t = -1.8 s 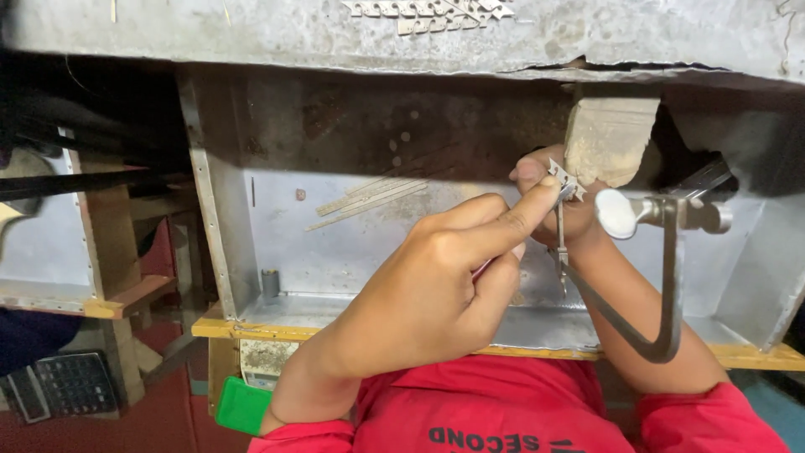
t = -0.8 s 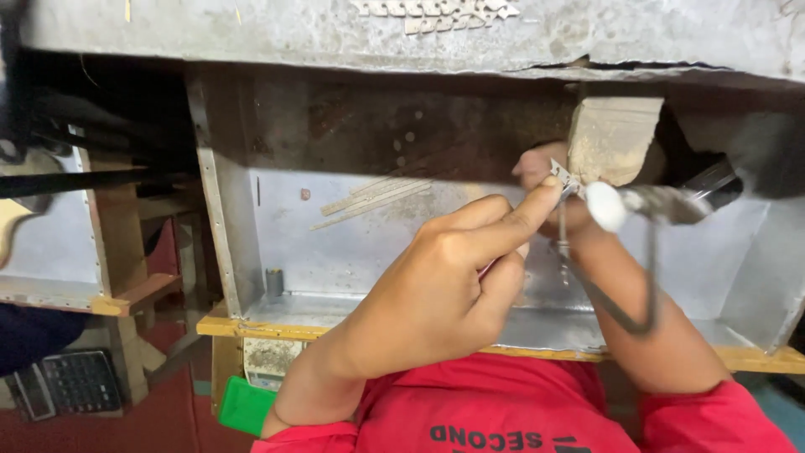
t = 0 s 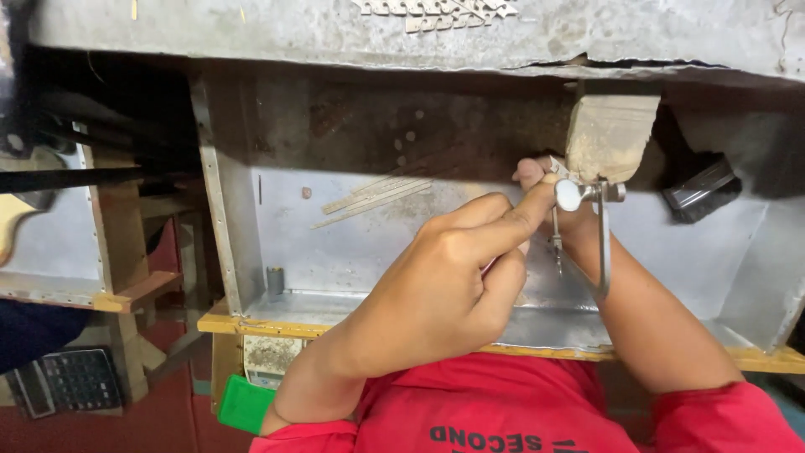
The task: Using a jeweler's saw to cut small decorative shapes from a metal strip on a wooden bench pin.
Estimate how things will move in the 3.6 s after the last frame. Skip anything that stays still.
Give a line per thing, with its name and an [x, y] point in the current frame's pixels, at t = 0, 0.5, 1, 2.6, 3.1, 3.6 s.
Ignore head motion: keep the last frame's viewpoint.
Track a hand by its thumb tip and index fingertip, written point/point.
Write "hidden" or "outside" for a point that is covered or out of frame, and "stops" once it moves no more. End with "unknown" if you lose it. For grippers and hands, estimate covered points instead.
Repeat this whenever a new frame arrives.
jeweler's saw: [604, 239] [646, 279] [622, 244] [600, 231] [634, 265] [602, 235]
right hand: [515, 181]/[519, 187] [532, 169]/[526, 178] [527, 180]/[538, 189] [514, 178]/[531, 193] [517, 172]/[526, 181] [524, 172]/[532, 185]

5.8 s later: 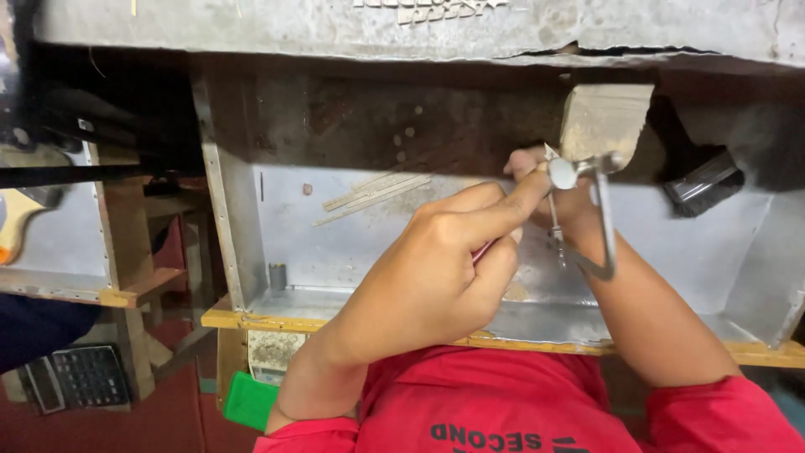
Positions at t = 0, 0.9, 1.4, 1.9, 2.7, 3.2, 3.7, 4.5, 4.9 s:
jeweler's saw: [605, 220] [604, 220] [648, 248] [607, 212] [598, 212] [604, 224] [629, 243] [626, 252] [616, 244]
right hand: [519, 167]/[531, 181] [520, 160]/[546, 180] [524, 149]/[521, 156] [524, 158]/[532, 180] [523, 162]/[543, 185] [529, 146]/[544, 153] [521, 141]/[520, 151] [520, 146]/[517, 154] [515, 162]/[516, 168]

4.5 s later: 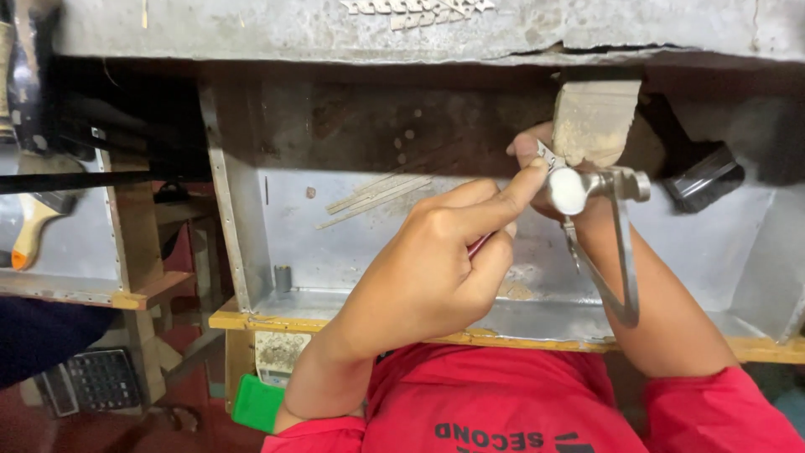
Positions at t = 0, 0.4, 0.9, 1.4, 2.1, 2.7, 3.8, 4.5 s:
jeweler's saw: [625, 249] [616, 242] [602, 240] [715, 256] [792, 155] [728, 209] [734, 296] [731, 293]
red-handled pliers: [478, 244] [476, 245] [475, 238] [477, 244] [404, 281] [496, 277] [501, 312] [500, 311]
small patterned metal strip: [550, 156] [547, 155] [548, 154] [553, 163] [548, 204] [545, 228] [564, 239] [567, 237]
left hand: [490, 233]/[550, 175] [490, 233]/[547, 177] [488, 230]/[544, 177] [489, 235]/[548, 177] [401, 292]/[402, 258] [506, 271]/[544, 230] [493, 314]/[561, 245] [493, 313]/[564, 240]
right hand: [517, 148]/[515, 156] [514, 164]/[516, 170] [514, 139]/[514, 158] [541, 165]/[542, 164] [592, 164]/[580, 194] [545, 207]/[541, 212] [580, 214]/[579, 228] [579, 212]/[578, 224]

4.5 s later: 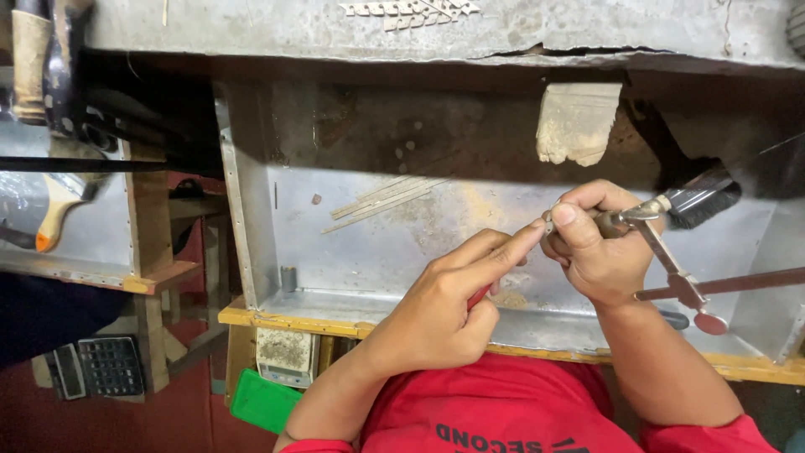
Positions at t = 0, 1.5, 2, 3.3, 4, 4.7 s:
jeweler's saw: [704, 284] [652, 286] [669, 277] [651, 285] [643, 276] [599, 236]
red-handled pliers: [481, 293] [510, 169] [508, 167] [513, 164] [513, 164] [506, 169]
small patterned metal strip: [548, 226] [540, 151] stops
left hand: [475, 296]/[542, 225] [500, 241]/[532, 157] stops
right hand: [562, 204]/[562, 217] [513, 165]/[533, 188] [547, 172]/[549, 182] [526, 153]/[557, 182] [513, 152]/[545, 178] [504, 156]/[536, 189]

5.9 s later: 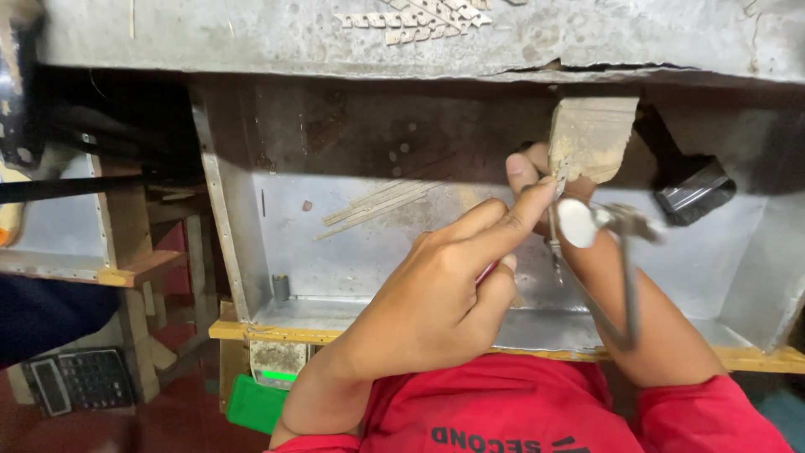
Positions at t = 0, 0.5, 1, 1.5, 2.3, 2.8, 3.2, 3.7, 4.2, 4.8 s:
jeweler's saw: [628, 279] [609, 262] [591, 242] [626, 278] [628, 259] [650, 261] [671, 286] [599, 238] [618, 257] [593, 238]
right hand: [506, 169]/[546, 190] [508, 160]/[549, 189] [511, 165]/[548, 193] [511, 164]/[549, 193] [516, 158]/[549, 198] [518, 154]/[552, 196] [524, 157]/[565, 189] [518, 160]/[544, 194] [517, 164]/[556, 185] [510, 165]/[545, 194]

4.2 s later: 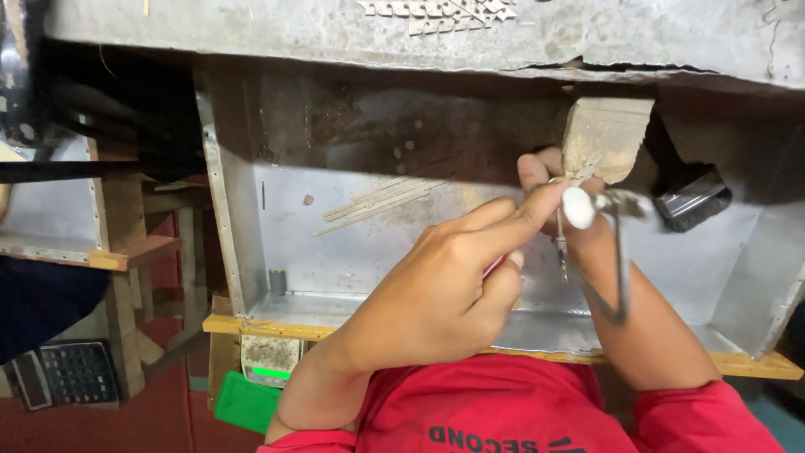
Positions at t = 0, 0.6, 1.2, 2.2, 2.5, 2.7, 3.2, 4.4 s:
jeweler's saw: [621, 258] [596, 239] [630, 265] [618, 256] [592, 240] [601, 246] outside outside
red-handled pliers: [493, 264] [491, 260] [491, 259] [492, 265] [492, 265] [492, 266] [471, 260] hidden
small patterned metal strip: [584, 172] [585, 170] [587, 163] [585, 174] [584, 176] [589, 176] [665, 206] outside
left hand: [506, 260]/[564, 184] [500, 258]/[561, 193] [498, 259]/[569, 181] [498, 261]/[566, 190] [499, 265]/[565, 196] [500, 267]/[567, 197] [479, 265]/[518, 192] [425, 189]/[438, 171]
right hand: [523, 163]/[562, 185] [516, 164]/[550, 194] [525, 153]/[560, 184] [520, 164]/[557, 183] [516, 159]/[549, 186] [516, 155]/[549, 186] [572, 194]/[579, 243] [693, 193]/[677, 245]

